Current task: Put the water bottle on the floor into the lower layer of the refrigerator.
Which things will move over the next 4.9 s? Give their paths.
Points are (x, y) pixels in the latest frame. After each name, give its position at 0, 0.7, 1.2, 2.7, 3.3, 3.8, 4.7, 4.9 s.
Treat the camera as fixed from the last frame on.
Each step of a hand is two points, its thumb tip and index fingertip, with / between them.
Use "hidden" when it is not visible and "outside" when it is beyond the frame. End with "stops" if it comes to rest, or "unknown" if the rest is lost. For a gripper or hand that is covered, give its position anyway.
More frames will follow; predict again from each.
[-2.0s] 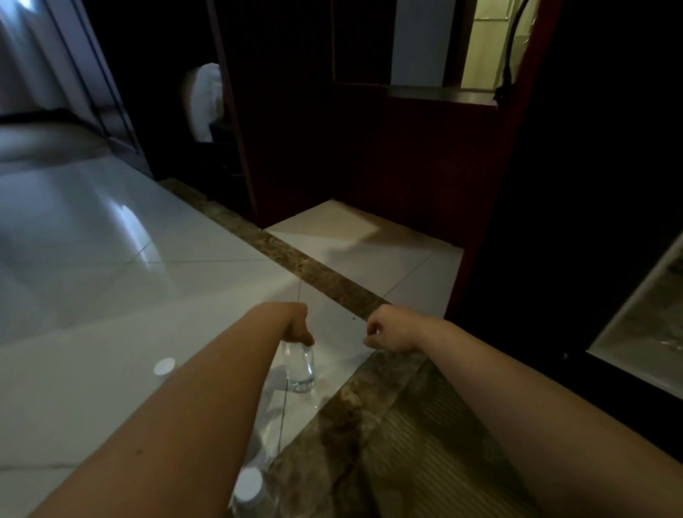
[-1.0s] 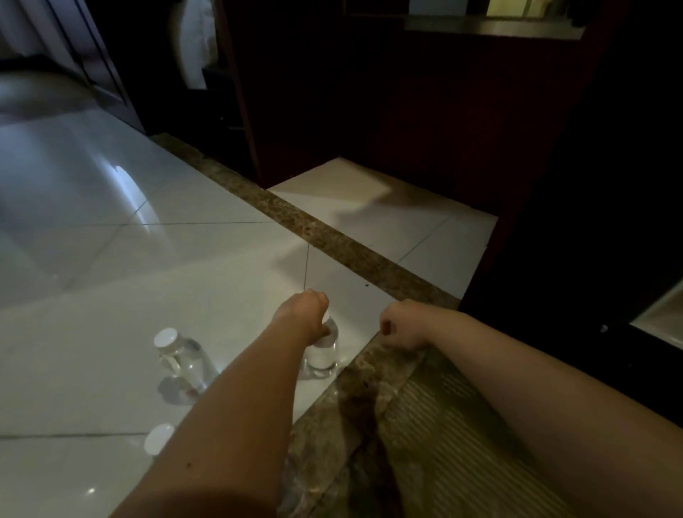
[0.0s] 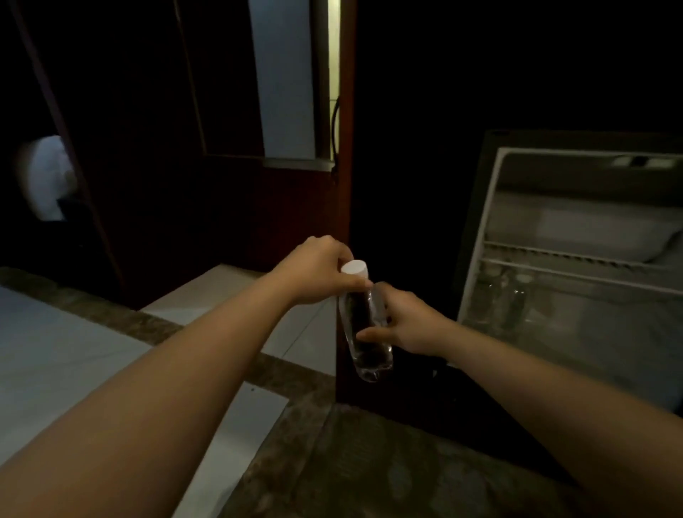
clear water bottle with white cap: (365, 324) (638, 241) (669, 269) (592, 280) (586, 277) (609, 307) stops
left hand: (373, 282)/(354, 284) (550, 288)/(528, 243) (583, 323)/(581, 294) (551, 349)/(531, 325) (550, 340)/(541, 327) (537, 344)/(537, 353) (431, 277)/(425, 286) (358, 306)/(350, 320)
right hand: (352, 331)/(356, 286) (538, 253)/(534, 235) (567, 293)/(565, 283) (535, 314)/(551, 299) (525, 303)/(540, 291) (552, 314)/(551, 318) (460, 266)/(467, 278) (388, 291)/(391, 304)

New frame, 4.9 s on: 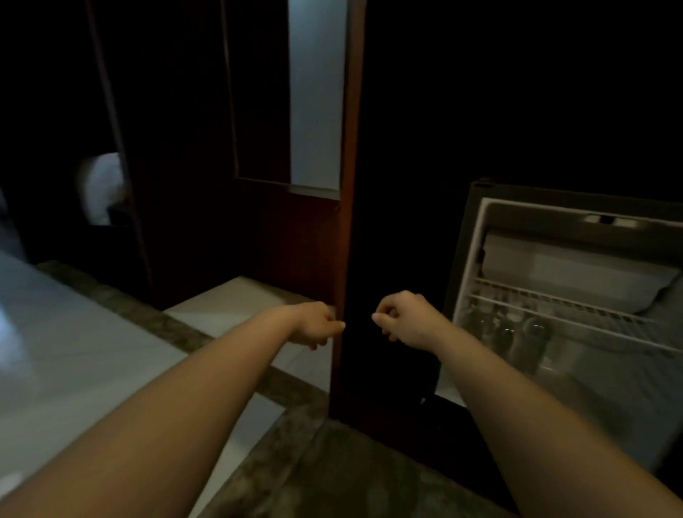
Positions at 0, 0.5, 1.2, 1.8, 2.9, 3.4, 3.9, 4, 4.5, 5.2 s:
clear water bottle with white cap: hidden outside outside outside (386, 315) (529, 272) (564, 301) (561, 315) (537, 370) (540, 355)
left hand: (345, 323)/(339, 336) (187, 420)/(166, 420) outside outside (352, 258)/(372, 263) (507, 309)/(499, 279) (566, 335)/(553, 315) (565, 347)/(558, 325) (529, 402)/(529, 380) (521, 385)/(525, 384)
right hand: (372, 313)/(375, 325) (262, 437)/(262, 447) outside outside/(219, 504) (368, 316)/(384, 281) (509, 262)/(520, 258) (551, 280)/(552, 286) (549, 294)/(547, 300) (556, 339)/(557, 350) (532, 352)/(545, 344)

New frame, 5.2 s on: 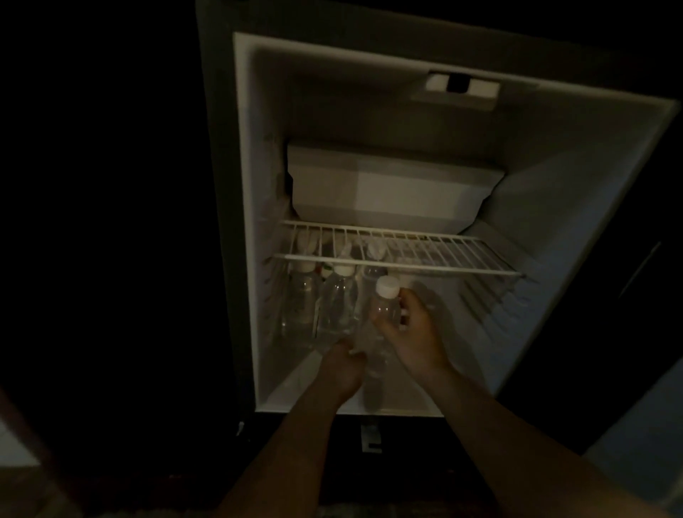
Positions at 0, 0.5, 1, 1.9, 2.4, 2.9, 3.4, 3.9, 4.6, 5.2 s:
clear water bottle with white cap: (379, 323) (374, 308) stops
left hand: (361, 355)/(365, 349) (361, 340)/(373, 344) (359, 344)/(368, 360) (144, 410)/(133, 385) unknown
right hand: (369, 312)/(381, 295) (369, 322)/(379, 319) (379, 321)/(382, 335) (203, 349)/(233, 376) outside unknown

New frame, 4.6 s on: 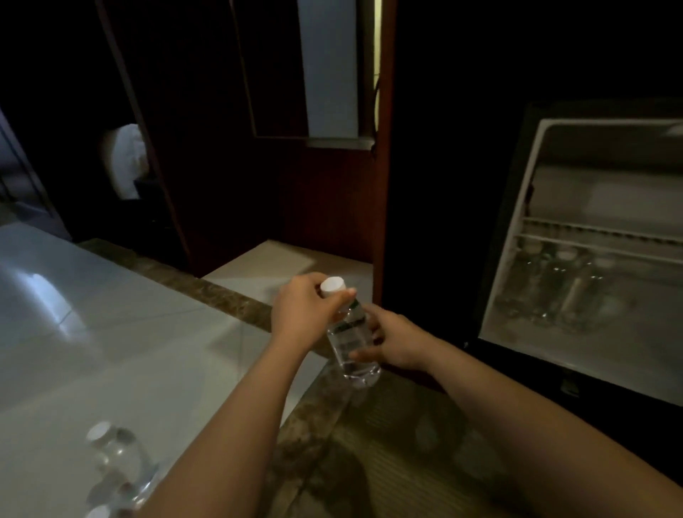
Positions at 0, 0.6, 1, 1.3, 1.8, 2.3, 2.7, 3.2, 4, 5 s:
water bottle with orange-marked label: (350, 333) (539, 273) (661, 237) outside (651, 319) (649, 314) (646, 300) (629, 286) stops
left hand: (355, 286)/(340, 297) (494, 244)/(507, 243) (628, 291)/(620, 268) (661, 314)/(643, 292) (638, 356)/(625, 335) (613, 361)/(618, 345) (635, 350)/(630, 331) (625, 337)/(619, 312) (613, 330)/(625, 339) (478, 265)/(466, 278)
right hand: (348, 354)/(348, 304) (518, 292)/(514, 266) (610, 251)/(604, 239) (633, 283)/(641, 268) (615, 332)/(622, 316) (615, 332)/(633, 322) (624, 314)/(643, 302) (614, 299)/(629, 288) (612, 310)/(615, 321) (501, 250)/(509, 263)

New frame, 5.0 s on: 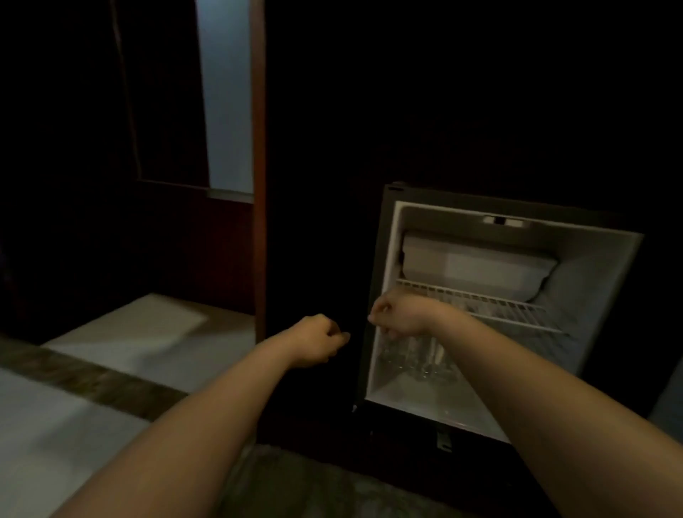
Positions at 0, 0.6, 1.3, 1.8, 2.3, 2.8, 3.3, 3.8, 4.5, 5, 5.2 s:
water bottle with orange-marked label: hidden hidden outside outside outside outside (196, 390) (365, 328) (467, 362) (480, 382) (476, 376)
left hand: (348, 332)/(341, 344) (138, 460)/(119, 478) outside outside outside (67, 443)/(61, 426) (180, 320)/(176, 296) (370, 368)/(362, 330) (472, 391)/(460, 364) (478, 400)/(475, 393) (471, 387)/(462, 375)
right hand: (369, 317)/(377, 329) (209, 421)/(217, 432) outside outside outside (98, 504)/(121, 415) (187, 397)/(195, 340) (362, 311)/(368, 316) (478, 309)/(483, 315) (482, 338)/(485, 342) (474, 342)/(480, 331)

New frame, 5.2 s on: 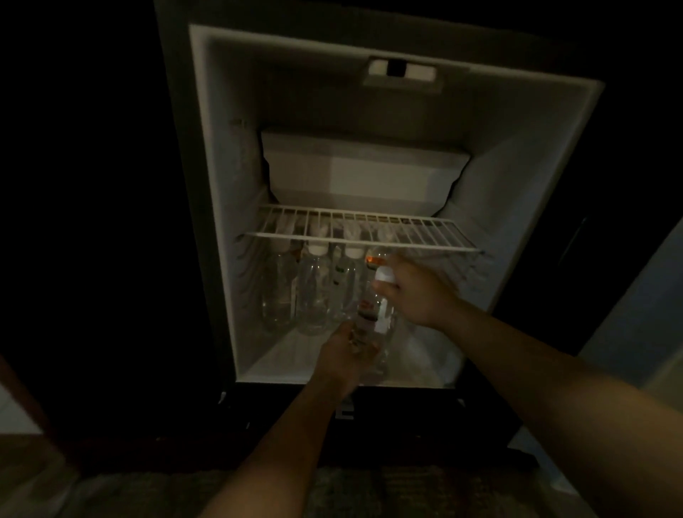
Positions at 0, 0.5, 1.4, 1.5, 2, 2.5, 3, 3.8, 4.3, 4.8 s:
water bottle with orange-marked label: (376, 324) (372, 318) (384, 289) (383, 288) (382, 287) (382, 287) (382, 287) hidden hidden hidden
left hand: (371, 339)/(360, 323) (350, 333)/(349, 324) (369, 318)/(381, 321) (365, 317)/(374, 318) (338, 331)/(340, 345) (210, 371)/(205, 380) outside unknown
right hand: (370, 280)/(378, 262) (363, 316)/(368, 293) (371, 289)/(385, 274) (369, 296)/(381, 285) (362, 319)/(372, 331) (267, 345)/(283, 354) outside unknown

